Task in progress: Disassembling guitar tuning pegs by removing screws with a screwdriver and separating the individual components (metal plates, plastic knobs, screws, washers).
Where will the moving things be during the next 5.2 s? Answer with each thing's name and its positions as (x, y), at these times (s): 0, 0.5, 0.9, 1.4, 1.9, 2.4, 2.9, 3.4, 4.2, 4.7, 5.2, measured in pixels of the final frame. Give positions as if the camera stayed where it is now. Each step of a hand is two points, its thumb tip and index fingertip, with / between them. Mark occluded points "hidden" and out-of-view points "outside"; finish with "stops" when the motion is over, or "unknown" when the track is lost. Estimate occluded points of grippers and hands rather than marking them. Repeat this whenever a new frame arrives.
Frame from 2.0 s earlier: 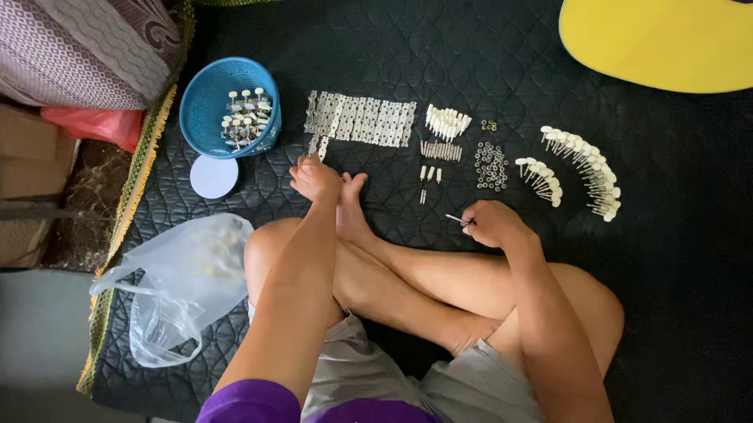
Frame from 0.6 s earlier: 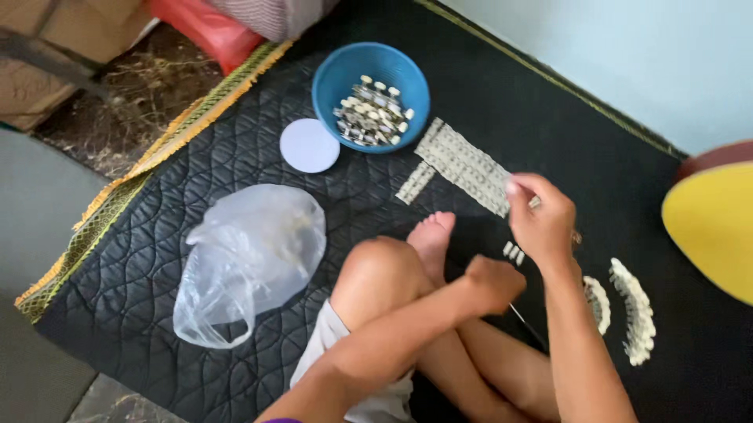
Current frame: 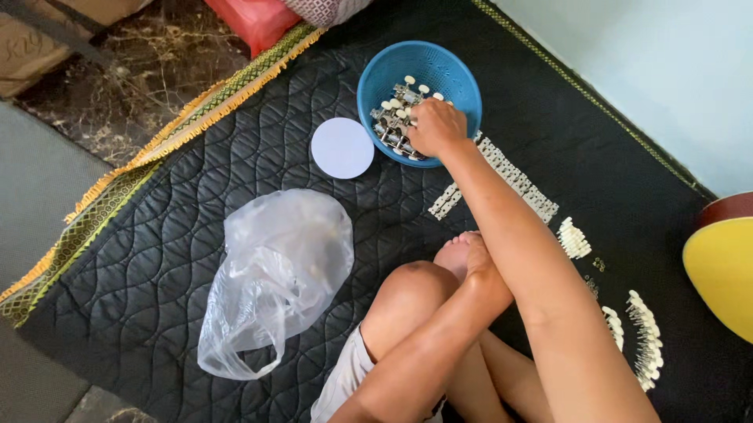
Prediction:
three-peg tuning machine assembly: (414, 98) (412, 99) (412, 97) (407, 101) (524, 155) (637, 306) (622, 316) (599, 310) (606, 316) (604, 316) (591, 311)
left hand: (508, 262)/(510, 256) (498, 252)/(497, 245) (493, 255)/(488, 247) (488, 252)/(482, 243) (534, 305)/(530, 292) (556, 296)/(564, 298) (586, 300)/(589, 294) (619, 333)/(622, 325) (615, 336)/(611, 324) (618, 356)/(615, 346) (588, 313)/(591, 312)
right hand: (412, 128)/(412, 120) (408, 131)/(418, 128) (416, 119)/(412, 113) (426, 102)/(420, 102) (560, 175)/(549, 172) (654, 345)/(647, 333) (640, 346)/(628, 335) (616, 334)/(607, 328) (604, 335)/(605, 335) (603, 333)/(600, 334) (620, 333)/(606, 326)

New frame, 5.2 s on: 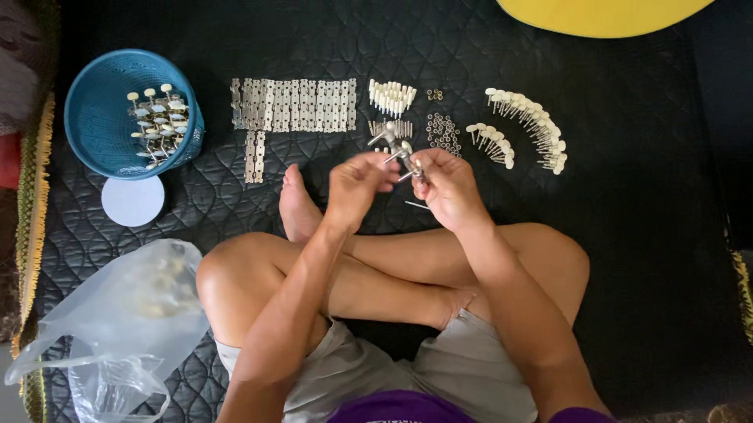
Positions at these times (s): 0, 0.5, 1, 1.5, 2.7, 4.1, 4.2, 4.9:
black-handled screwdriver: (418, 206) (418, 206) (418, 206) (418, 206) (418, 206) (418, 206) (430, 208) (432, 154)
three-peg tuning machine assembly: (401, 154) (375, 172) (372, 174) (374, 173) (373, 170) (345, 168) (346, 166) (368, 163)
left hand: (386, 163)/(391, 158) (339, 144)/(365, 135) (339, 149)/(358, 143) (340, 149)/(358, 144) (344, 153)/(366, 136) (316, 147)/(340, 132) (318, 146)/(341, 129) (361, 157)/(359, 129)
right hand: (422, 157)/(412, 159) (398, 190)/(384, 186) (394, 194)/(384, 189) (392, 192)/(385, 188) (396, 183)/(392, 180) (433, 177)/(435, 176) (437, 206)/(444, 202) (437, 172)/(438, 165)

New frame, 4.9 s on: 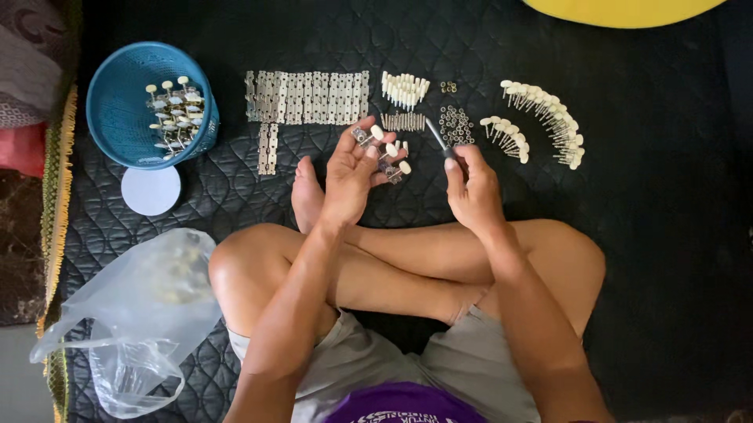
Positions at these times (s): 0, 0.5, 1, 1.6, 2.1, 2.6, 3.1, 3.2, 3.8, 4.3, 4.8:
black-handled screwdriver: (445, 146) (421, 163) (420, 164) (416, 168) (417, 175) (420, 167) stops
left hand: (373, 147)/(372, 119) (390, 148)/(395, 125) (388, 150)/(393, 129) (387, 155)/(396, 133) (385, 161)/(396, 141) (394, 158)/(397, 136) (391, 152)/(393, 137) (391, 151)/(392, 138) (390, 155)/(391, 140) (388, 156)/(390, 139) (392, 157)/(398, 145)
right hand: (450, 163)/(450, 156) (426, 170)/(424, 160) (424, 171)/(423, 164) (423, 172)/(415, 176) (416, 183)/(419, 169) (425, 168)/(423, 168) (428, 170)/(423, 171) (425, 172)/(420, 168) (428, 169)/(427, 168) (426, 169)/(424, 166) (425, 165)/(431, 167)

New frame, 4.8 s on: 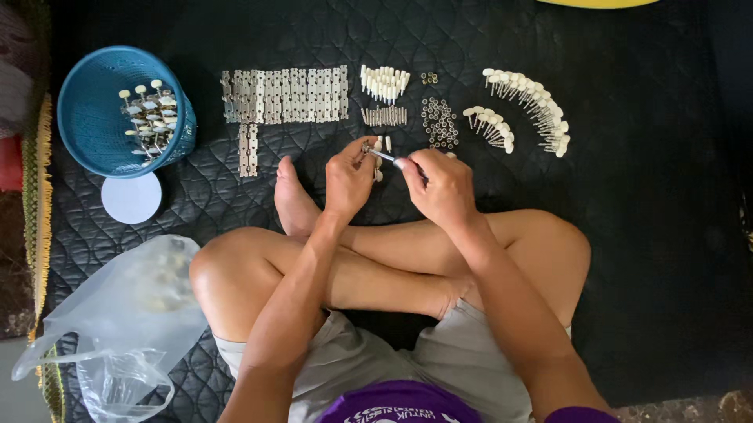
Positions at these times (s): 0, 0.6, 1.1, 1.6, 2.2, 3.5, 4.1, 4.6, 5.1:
black-handled screwdriver: (397, 161) (402, 155) (391, 151) (387, 149) (387, 155) (394, 156) (393, 158) (419, 143) (414, 153)
three-peg tuning machine assembly: (368, 157) (378, 168) (384, 175) (381, 172) (354, 146) (359, 148) (360, 150) (381, 161) (392, 172)
left hand: (372, 152)/(377, 140) (375, 155)/(380, 144) (390, 160)/(390, 148) (379, 156)/(384, 145) (361, 138)/(360, 125) (367, 145)/(368, 129) (368, 146)/(369, 131) (383, 149)/(385, 136) (398, 165)/(404, 153)
right hand: (402, 159)/(408, 162) (398, 158)/(400, 151) (386, 154)/(379, 131) (392, 155)/(387, 133) (395, 157)/(392, 154) (402, 161)/(392, 155) (402, 166)/(394, 158) (409, 150)/(421, 143) (390, 165)/(396, 162)

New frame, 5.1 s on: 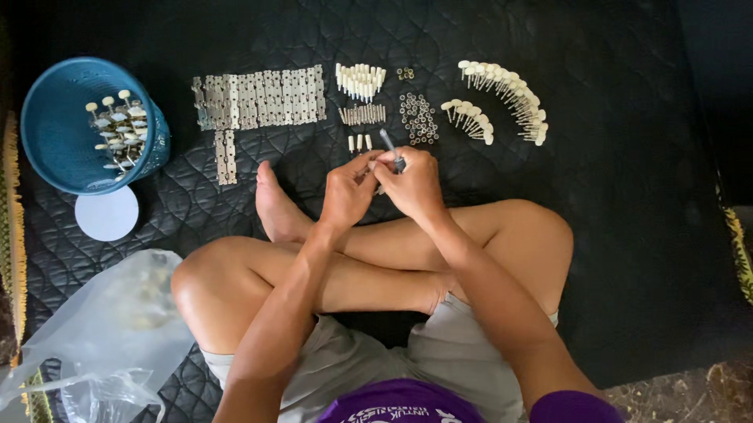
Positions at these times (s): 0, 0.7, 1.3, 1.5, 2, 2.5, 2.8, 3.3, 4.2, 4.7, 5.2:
black-handled screwdriver: (393, 152) (418, 130) (415, 139) (415, 141) (403, 154) (411, 152) (429, 147) (407, 123) (355, 90) (378, 124) (410, 154)
three-peg tuning machine assembly: (373, 173) (369, 179) (343, 174) (340, 176) (362, 200) (376, 206) (366, 201) (274, 163) (242, 164) (277, 164) (364, 177)
metal string post: hidden hidden hidden hidden hidden hidden (398, 159) (378, 131) (349, 113) (384, 114) (384, 114)
left hand: (378, 165)/(384, 152) (368, 167)/(367, 150) (339, 160)/(337, 140) (340, 164)/(339, 142) (369, 189)/(378, 165) (388, 201)/(398, 174) (376, 193)/(384, 166) (265, 144)/(262, 123) (233, 148)/(232, 125) (282, 170)/(279, 130) (369, 181)/(373, 144)
right hand: (370, 165)/(376, 162) (405, 141)/(403, 148) (421, 152)/(428, 155) (420, 153)/(429, 157) (381, 172)/(372, 164) (385, 162)/(381, 165) (398, 148)/(397, 144) (378, 126)/(380, 123) (347, 106)/(349, 105) (356, 134)/(354, 136) (376, 161)/(373, 145)

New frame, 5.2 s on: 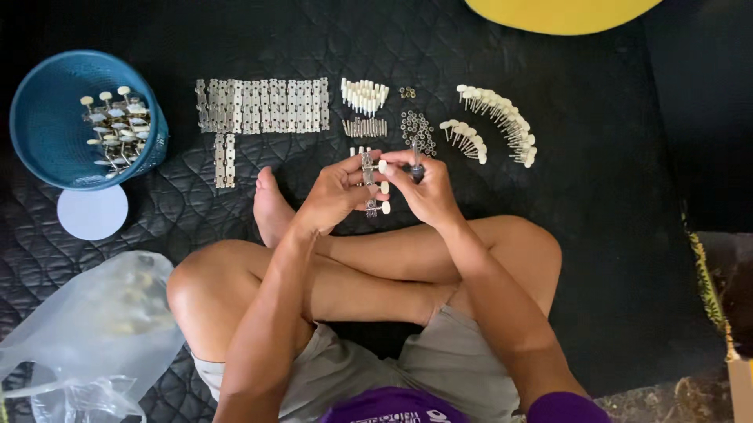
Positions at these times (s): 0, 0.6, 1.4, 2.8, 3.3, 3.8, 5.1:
black-handled screwdriver: (416, 166) (478, 131) (555, 151) (525, 98) (526, 99) (429, 152) (375, 162)
three-peg tuning machine assembly: (371, 186) (373, 185) (367, 180) (367, 178) (367, 179) (367, 162) (335, 139)
white tuning knob with shaft: (382, 167) (461, 123) (533, 166) hidden hidden (532, 161) (532, 161)
left hand: (376, 190)/(380, 155) (380, 178)/(381, 163) (372, 175)/(374, 163) (373, 173)/(375, 161) (374, 174)/(375, 161) (374, 175)/(369, 142) (347, 144)/(344, 125)
right hand: (383, 171)/(381, 156) (454, 128)/(456, 117) (531, 171)/(533, 163) (522, 108)/(516, 104) (523, 104)/(521, 97) (410, 154)/(406, 143) (375, 167)/(374, 157)

